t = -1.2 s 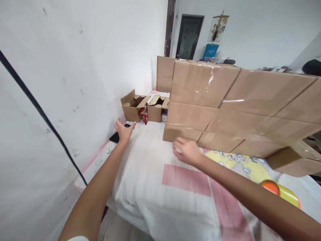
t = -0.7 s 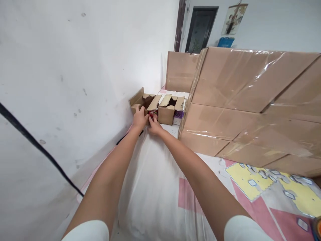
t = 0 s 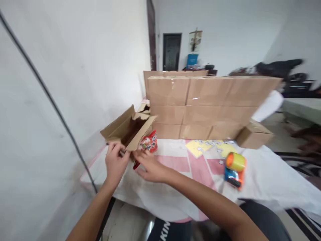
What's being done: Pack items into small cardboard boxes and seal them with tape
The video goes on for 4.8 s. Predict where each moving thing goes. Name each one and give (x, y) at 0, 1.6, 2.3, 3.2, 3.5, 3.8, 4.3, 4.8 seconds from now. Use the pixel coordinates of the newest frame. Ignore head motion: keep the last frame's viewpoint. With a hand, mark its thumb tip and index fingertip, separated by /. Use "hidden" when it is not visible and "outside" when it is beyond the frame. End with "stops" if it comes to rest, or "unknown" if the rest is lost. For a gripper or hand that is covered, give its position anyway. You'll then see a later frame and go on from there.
small cardboard box: (129, 133) (201, 181) (215, 182) (212, 176) (214, 178) (215, 180) (216, 182) (219, 178)
red snack bag: (148, 145) (274, 187) (210, 176) (216, 171) (223, 177) stops
left hand: (129, 150)/(127, 152) (174, 175)/(179, 171) (178, 179)/(190, 169) (189, 180)/(196, 171) (195, 183)/(197, 171) (196, 184)/(196, 170) (194, 186)/(196, 172) (194, 182)/(196, 157)
right hand: (135, 171)/(130, 152) (251, 191)/(240, 169) (211, 166)/(203, 159) (220, 165)/(223, 169) (223, 165)/(226, 165) (224, 168)/(229, 169) (224, 172)/(232, 171) (226, 175)/(221, 162)

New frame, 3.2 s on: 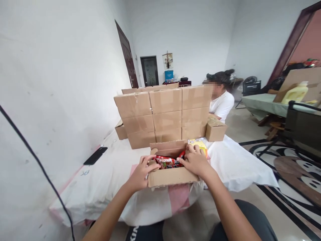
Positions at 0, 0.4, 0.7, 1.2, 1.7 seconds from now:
left hand: (156, 177)/(161, 168) (160, 178)/(162, 167) (160, 178)/(162, 167) (159, 181)/(162, 168) (160, 177)/(159, 155)
right hand: (178, 157)/(185, 161) (181, 157)/(188, 158) (182, 159)/(190, 160) (181, 162)/(191, 161) (181, 164)/(181, 155)

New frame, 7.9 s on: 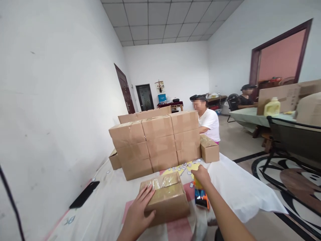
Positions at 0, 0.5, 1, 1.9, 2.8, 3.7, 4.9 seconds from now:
orange and blue tape dispenser with yellow tape roll: (201, 191) (195, 191) (199, 192) (207, 188) (212, 189) (207, 191) (209, 197)
left hand: (150, 212)/(155, 190) (154, 205)/(158, 185) (155, 202)/(160, 185) (203, 192)/(207, 198) (210, 210)/(214, 219) (208, 209)/(211, 215) (207, 208)/(209, 215)
right hand: (193, 171)/(197, 170) (188, 173)/(187, 170) (192, 178)/(204, 168) (201, 175)/(200, 176) (216, 165)/(209, 169) (210, 167)/(204, 172) (207, 174)/(202, 181)

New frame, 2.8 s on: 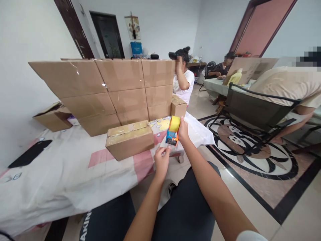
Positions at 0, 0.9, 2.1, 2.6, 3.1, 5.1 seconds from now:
orange and blue tape dispenser with yellow tape roll: (173, 131) (169, 134) (169, 136) stops
right hand: (181, 115)/(175, 120) (176, 118)/(170, 123) (172, 123)/(167, 129) stops

